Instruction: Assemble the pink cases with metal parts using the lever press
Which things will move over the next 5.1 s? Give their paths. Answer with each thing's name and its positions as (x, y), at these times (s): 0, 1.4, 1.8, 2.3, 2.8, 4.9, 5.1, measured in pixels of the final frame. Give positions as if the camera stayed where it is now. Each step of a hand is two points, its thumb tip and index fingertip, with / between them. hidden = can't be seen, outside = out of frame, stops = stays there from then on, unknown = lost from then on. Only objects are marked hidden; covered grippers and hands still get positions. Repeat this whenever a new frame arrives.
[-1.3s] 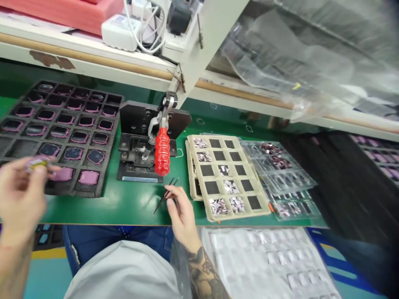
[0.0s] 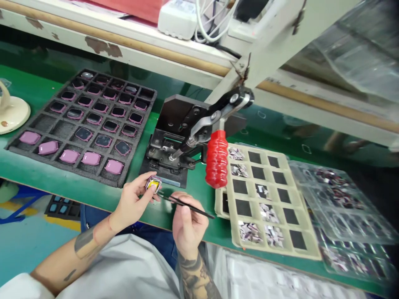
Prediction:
black tweezers: (186, 205) (193, 193) stops
pink watch case: (153, 184) (150, 185) (150, 185) (153, 191) (159, 199) hidden (158, 193)
pink back cover: hidden hidden hidden hidden hidden outside (222, 275)
small metal button: hidden hidden hidden (261, 226) (165, 196) hidden hidden
left hand: (155, 186)/(156, 174) (153, 188)/(152, 174) (155, 189)/(152, 173) (156, 195)/(152, 187) (165, 202)/(163, 203) unknown
right hand: (183, 204)/(179, 199) (207, 202)/(198, 189) (261, 235)/(252, 228) (265, 229)/(263, 223) (168, 195)/(167, 195) outside (215, 277)/(220, 262)

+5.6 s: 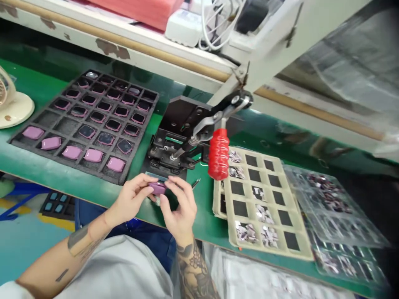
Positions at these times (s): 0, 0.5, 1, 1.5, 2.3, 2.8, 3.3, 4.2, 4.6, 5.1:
black tweezers: (195, 184) (195, 184) (195, 184) (195, 184) (195, 184) (195, 184) (195, 184) (194, 199) (197, 197) (186, 199)
red-handled press lever: (219, 154) (219, 154) (275, 141) (334, 14) (334, 14) (334, 14) (212, 132) (209, 155) stops
pink watch case: (155, 189) (158, 192) (151, 189) (153, 186) (164, 164) (163, 157) hidden hidden hidden hidden
pink watch case: (87, 130) (87, 130) (87, 130) (87, 130) (87, 130) (87, 130) (87, 130) (89, 133) (109, 156) (155, 187)
pink watch case: hidden hidden hidden (170, 162) (188, 187) (101, 141) (55, 121) (49, 117) stops
pink back cover: (157, 188) (159, 191) (152, 190) (154, 186) (160, 167) (163, 157) hidden hidden hidden hidden
left hand: (154, 186)/(158, 181) (153, 189)/(158, 187) (159, 195)/(151, 184) (154, 193)/(155, 179) (158, 168)/(168, 163) (99, 142)/(99, 135) (57, 121)/(57, 117) (92, 135)/(96, 134) (108, 147)/(114, 146) (159, 188)/(161, 178)

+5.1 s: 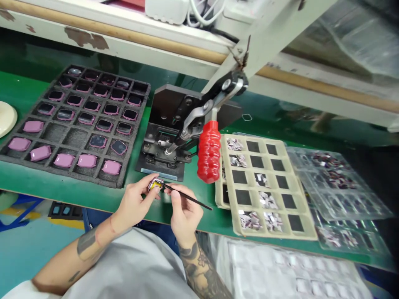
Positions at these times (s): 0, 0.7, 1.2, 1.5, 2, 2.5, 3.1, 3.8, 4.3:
black tweezers: (187, 197) (190, 194) (197, 206) (248, 206) (191, 188) stops
pink watch case: (155, 186) (152, 183) (149, 178) (154, 184) (152, 186) (151, 186) (151, 191) (157, 192) (158, 196)
small metal button: hidden hidden hidden hidden hidden (244, 213) (274, 215) (163, 189) hidden
left hand: (158, 188)/(160, 176) (156, 185)/(156, 173) (151, 177)/(152, 169) (154, 187)/(154, 173) (155, 189)/(152, 175) (156, 190)/(150, 181) (157, 197)/(157, 190) (162, 195)/(162, 196) (164, 198)/(157, 205)
right hand: (174, 191)/(170, 188) (179, 190)/(177, 185) (191, 209)/(185, 208) (233, 196)/(228, 186) (267, 221)/(255, 210) (250, 217)/(242, 207) (281, 224)/(270, 216) (168, 188)/(163, 188) (163, 193)/(158, 194)

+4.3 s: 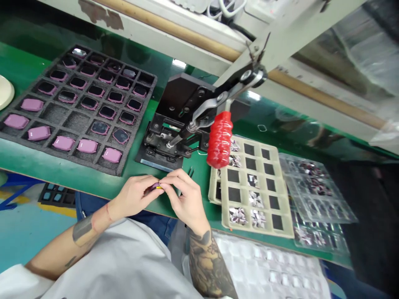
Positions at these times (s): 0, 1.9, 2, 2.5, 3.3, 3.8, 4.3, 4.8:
red-handled press lever: (220, 140) (220, 140) (220, 140) (220, 140) (220, 140) (220, 140) (203, 151) outside
pink watch case: (157, 186) (155, 187) (157, 186) (146, 177) (154, 175) (155, 179) (154, 174) (139, 181)
pink back cover: hidden outside outside (149, 180) (154, 174) (155, 178) (154, 174) (139, 181)
left hand: (162, 189)/(155, 195) (161, 193)/(156, 178) (160, 191)/(154, 176) (154, 179)/(156, 168) (153, 178)/(156, 172) (153, 181)/(155, 180) (155, 180)/(154, 166) (142, 185)/(138, 170)
right hand: (163, 183)/(157, 184) outside outside/(257, 298) (155, 188)/(148, 179) (161, 176)/(158, 173) (157, 180)/(155, 178) (203, 183)/(199, 127) (201, 172)/(204, 156)

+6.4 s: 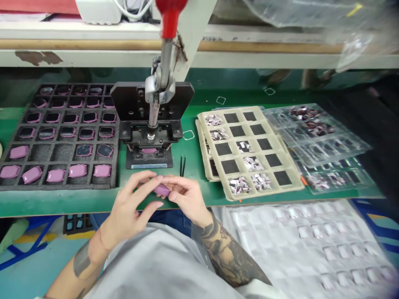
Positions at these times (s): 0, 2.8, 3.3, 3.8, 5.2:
black tweezers: (182, 167) (182, 167) (185, 176) (188, 185) (184, 180)
red-handled press lever: (171, 12) hidden (174, 128) stops
pink watch case: (163, 190) (138, 193) (43, 154) (40, 152) (40, 152)
pink watch case: (84, 150) (84, 150) (84, 150) (88, 151) (154, 182)
pink back cover: (163, 190) (138, 193) (43, 154) (40, 152) (40, 152)
left hand: (153, 191)/(160, 175) (143, 196)/(148, 188) (49, 157)/(52, 148) (77, 154)/(85, 148) (157, 185)/(159, 173)

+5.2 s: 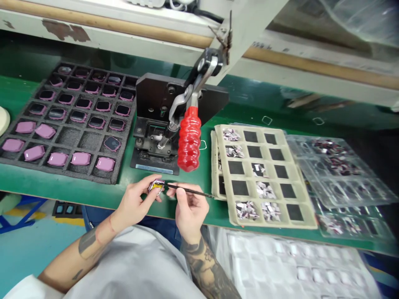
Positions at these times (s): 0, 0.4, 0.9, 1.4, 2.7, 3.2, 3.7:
black tweezers: (187, 190) (187, 190) (202, 190) (219, 216) (187, 181) stops
pink watch case: (156, 186) (151, 182) (151, 181) (149, 180) (147, 181) (158, 191) (155, 189)
small metal button: hidden hidden hidden hidden (268, 209) (183, 187) hidden
left hand: (159, 189)/(163, 178) (155, 182)/(155, 170) (147, 181)/(153, 169) (143, 179)/(151, 167) (156, 188)/(148, 178) (163, 194)/(166, 193) (158, 190)/(158, 193)
right hand: (178, 189)/(177, 186) (185, 189)/(185, 184) (195, 190)/(195, 185) (222, 206)/(212, 210) (272, 211)/(267, 215) (189, 188)/(188, 180) (155, 199)/(155, 180)

